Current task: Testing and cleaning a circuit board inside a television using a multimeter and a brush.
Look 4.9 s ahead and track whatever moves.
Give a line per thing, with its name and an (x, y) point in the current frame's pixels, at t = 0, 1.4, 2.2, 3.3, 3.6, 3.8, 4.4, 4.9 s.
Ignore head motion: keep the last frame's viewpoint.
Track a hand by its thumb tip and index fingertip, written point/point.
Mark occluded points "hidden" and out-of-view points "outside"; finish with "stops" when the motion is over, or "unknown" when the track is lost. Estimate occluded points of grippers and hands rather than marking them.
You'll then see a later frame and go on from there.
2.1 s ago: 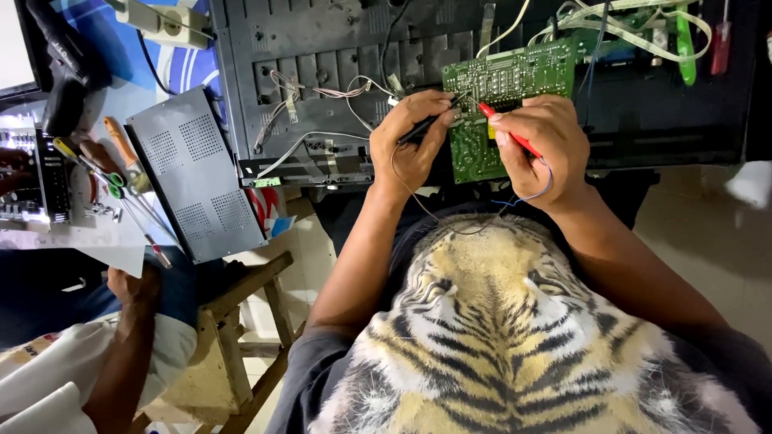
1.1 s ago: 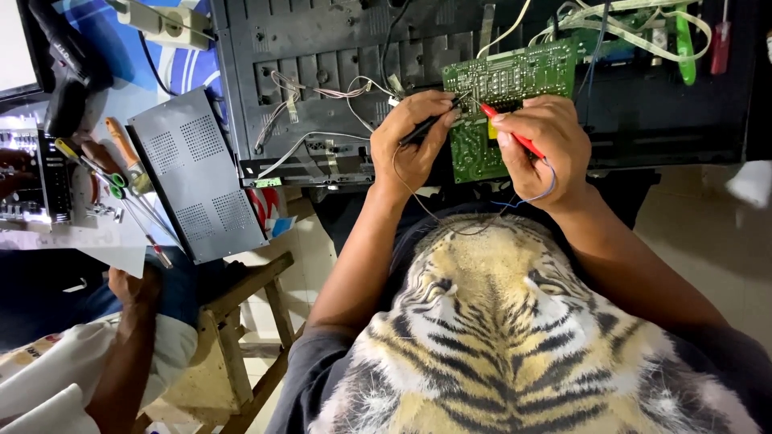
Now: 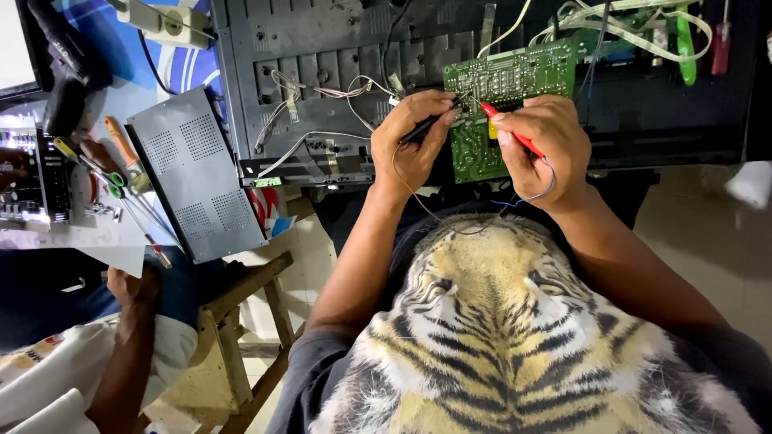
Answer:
red multimeter probe: (511, 129) (512, 128) (512, 129) (509, 138) (510, 143) (513, 141) (501, 141) (497, 141)
black multimeter probe: (423, 125) (424, 125) (424, 125) (407, 126) stops
left hand: (452, 112)/(446, 98) (453, 113)/(450, 100) (454, 113)/(451, 101) (429, 114)/(426, 111) (430, 115)/(426, 113) (431, 118)/(428, 115) (435, 115)/(431, 112) (437, 114)/(433, 109)
right hand: (500, 131)/(492, 121) (501, 130)/(493, 120) (501, 130)/(493, 120) (497, 142)/(491, 131) (499, 144)/(495, 137) (503, 141)/(497, 137) (491, 138)/(484, 131) (492, 137)/(483, 134)

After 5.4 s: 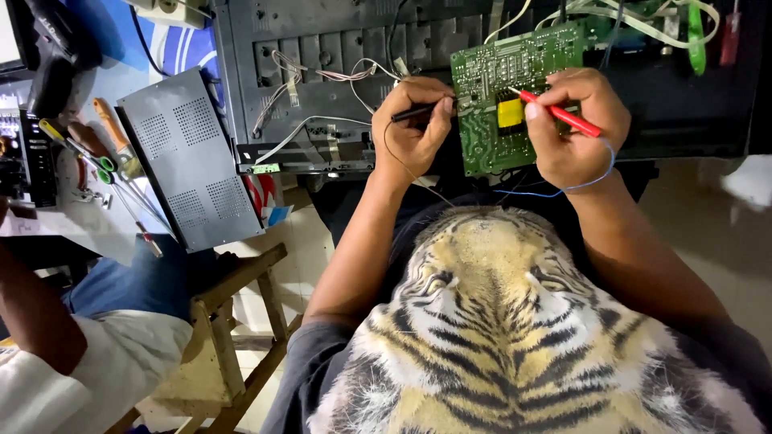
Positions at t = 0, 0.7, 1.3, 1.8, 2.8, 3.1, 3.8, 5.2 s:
red multimeter probe: (557, 112) (515, 133) (506, 129) (516, 127) (520, 130) (523, 127) (528, 127) (519, 131)
right hand: (538, 101)/(544, 101) (495, 120)/(487, 121) (487, 120)/(484, 115) (498, 116)/(494, 111) (501, 118)/(496, 116) (502, 116)/(498, 117) (508, 115)/(502, 119) (502, 120)/(496, 119)

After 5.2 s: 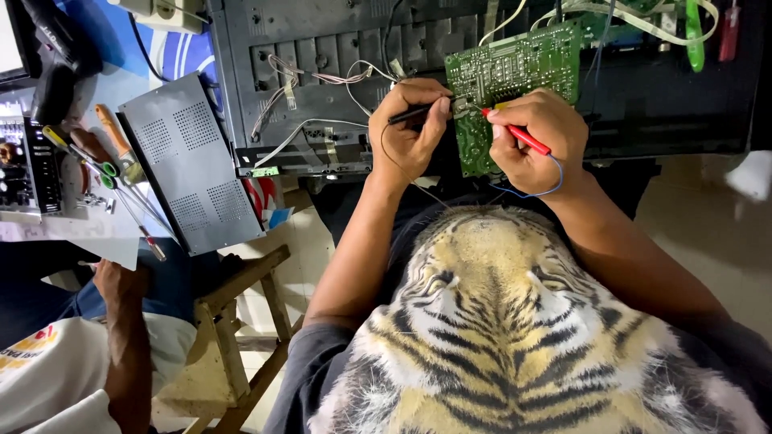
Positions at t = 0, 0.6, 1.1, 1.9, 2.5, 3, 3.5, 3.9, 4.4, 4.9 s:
red multimeter probe: (514, 130) (515, 129) (514, 128) (512, 129) (512, 129) (513, 128) (509, 121) (502, 119) stops
black multimeter probe: (416, 111) (416, 110) (416, 109) (402, 103) (401, 101) (398, 96) (401, 98) stops
left hand: (442, 104)/(441, 101) (443, 104)/(440, 99) (444, 104)/(440, 100) (428, 97)/(427, 90) (428, 97)/(427, 89) (421, 89)/(421, 85) (424, 94)/(424, 85) stops
right hand: (496, 119)/(491, 119) (497, 118)/(492, 117) (496, 118)/(493, 114) (496, 117)/(494, 118) (495, 117)/(494, 118) (497, 119)/(496, 117) (495, 123)/(490, 109) (495, 123)/(483, 105) stops

